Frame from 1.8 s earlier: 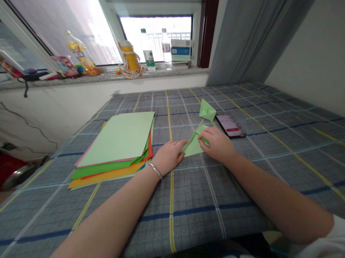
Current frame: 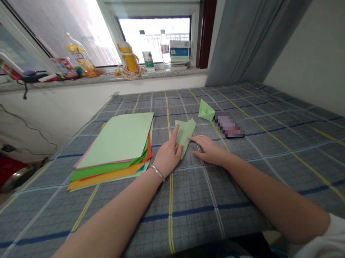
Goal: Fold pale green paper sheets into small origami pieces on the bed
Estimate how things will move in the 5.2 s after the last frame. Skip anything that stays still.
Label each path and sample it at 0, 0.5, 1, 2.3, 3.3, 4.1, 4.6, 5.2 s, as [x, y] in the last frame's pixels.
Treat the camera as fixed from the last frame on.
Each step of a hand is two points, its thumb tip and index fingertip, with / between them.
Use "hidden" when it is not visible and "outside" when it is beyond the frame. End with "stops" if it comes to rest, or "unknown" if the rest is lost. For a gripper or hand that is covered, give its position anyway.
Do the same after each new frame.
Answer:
pale green partly folded origami paper: [184, 136] [179, 140] [177, 141] stops
left hand: [182, 147]/[178, 127] [186, 151]/[192, 146] [187, 156]/[189, 151] [184, 153]/[189, 143] [187, 155]/[192, 152] [187, 156]/[192, 153] [187, 155]/[192, 152] [188, 157]/[191, 158]
right hand: [193, 153]/[187, 139] [192, 157]/[186, 142] [194, 161]/[186, 147] [192, 152]/[196, 152] [196, 148]/[195, 148] [197, 154]/[194, 145] [198, 152]/[196, 149] [199, 153]/[196, 149]

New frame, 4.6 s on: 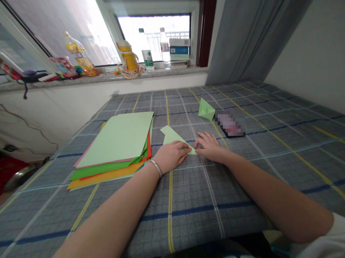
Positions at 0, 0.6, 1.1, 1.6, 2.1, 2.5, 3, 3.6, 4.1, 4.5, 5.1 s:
pale green partly folded origami paper: [176, 140] [176, 140] [177, 141] [176, 142] [171, 134] [189, 150] [194, 160] [182, 146] [181, 144] stops
left hand: [186, 155]/[192, 151] [188, 156]/[191, 157] [180, 155]/[186, 157] [176, 146]/[170, 143] [175, 136]/[165, 129] [188, 154]/[197, 148] [198, 177]/[205, 157] [192, 157]/[196, 145] [191, 155]/[196, 146] [191, 150]/[193, 147] [186, 151]/[191, 144]
right hand: [198, 151]/[196, 148] [199, 152]/[196, 148] [200, 152]/[196, 148] [188, 154]/[193, 149] [193, 145]/[194, 144] [196, 138]/[191, 134] [196, 140]/[188, 136] [200, 146]/[192, 139] [206, 155]/[195, 150] [198, 155]/[195, 151] [201, 149]/[201, 149]

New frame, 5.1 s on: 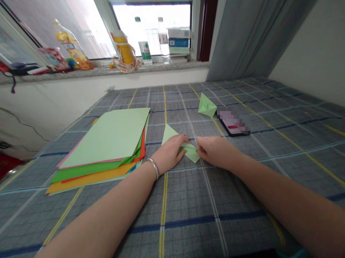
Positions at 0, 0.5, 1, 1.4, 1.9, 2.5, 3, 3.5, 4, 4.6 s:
left hand: [184, 151]/[190, 144] [187, 150]/[188, 151] [185, 151]/[186, 153] [185, 152]/[186, 152] [186, 152]/[192, 152] [185, 153]/[190, 155] [184, 153]/[188, 154] [190, 155]/[194, 152] [185, 156]/[192, 158] [189, 156]/[193, 159]
right hand: [200, 148]/[201, 149] [202, 154]/[200, 155] [193, 156]/[194, 152] [192, 150]/[191, 149] [196, 147]/[197, 143] [204, 154]/[200, 149] [201, 154]/[198, 150] [197, 152]/[198, 147] [199, 149]/[198, 151] [200, 152]/[196, 143]

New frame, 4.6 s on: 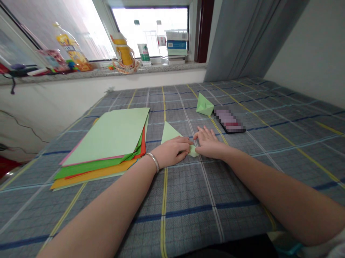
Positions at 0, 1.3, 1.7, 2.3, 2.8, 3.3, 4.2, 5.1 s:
pale green partly folded origami paper: [175, 139] [177, 142] [179, 136] [186, 132] [188, 134] stops
left hand: [188, 152]/[191, 156] [182, 144]/[180, 133] [175, 140]/[175, 121] [183, 143]/[184, 131] [186, 154]/[186, 137] [185, 157]/[187, 137] [189, 153]/[188, 137] [187, 155]/[188, 138]
right hand: [198, 149]/[194, 141] [186, 154]/[196, 151] [188, 146]/[195, 145] [192, 148]/[186, 149] [191, 151]/[191, 154] [188, 151]/[188, 149] [190, 148]/[190, 143] [196, 144]/[195, 133]

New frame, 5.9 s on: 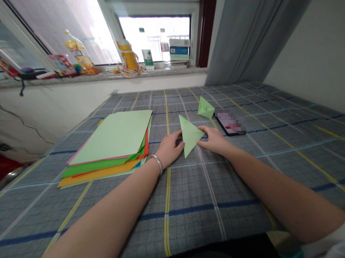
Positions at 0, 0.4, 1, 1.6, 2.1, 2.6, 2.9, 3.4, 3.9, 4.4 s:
pale green partly folded origami paper: [190, 135] [193, 134] [194, 135] [192, 138] [190, 140] [189, 146] stops
left hand: [184, 143]/[184, 131] [191, 144]/[194, 127] [195, 146]/[192, 125] [184, 138]/[190, 127] [176, 137]/[185, 129] [175, 143]/[183, 134] [175, 144]/[183, 134] [174, 145]/[182, 138] [187, 148]/[187, 140] [191, 153]/[189, 139]
right hand: [198, 141]/[197, 129] [192, 134]/[197, 117] [193, 134]/[196, 116] [199, 141]/[192, 121] [200, 135]/[201, 134] [206, 143]/[204, 142] [201, 145]/[199, 141] [202, 146]/[202, 147] [204, 146]/[203, 148] [194, 151]/[194, 142]

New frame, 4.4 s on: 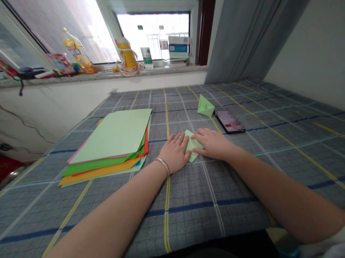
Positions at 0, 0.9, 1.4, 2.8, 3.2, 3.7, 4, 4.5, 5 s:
left hand: [191, 151]/[189, 137] [190, 145]/[190, 134] [188, 146]/[185, 134] [184, 147]/[183, 137] [188, 154]/[186, 137] [186, 158]/[186, 139] [186, 158]/[189, 144] [187, 150]/[188, 148] [186, 146]/[184, 146]
right hand: [194, 149]/[194, 141] [191, 141]/[188, 130] [195, 144]/[194, 132] [200, 140]/[193, 135] [199, 149]/[192, 139] [200, 151]/[191, 142] [200, 155]/[193, 146] [198, 150]/[193, 148] [195, 145]/[192, 146]

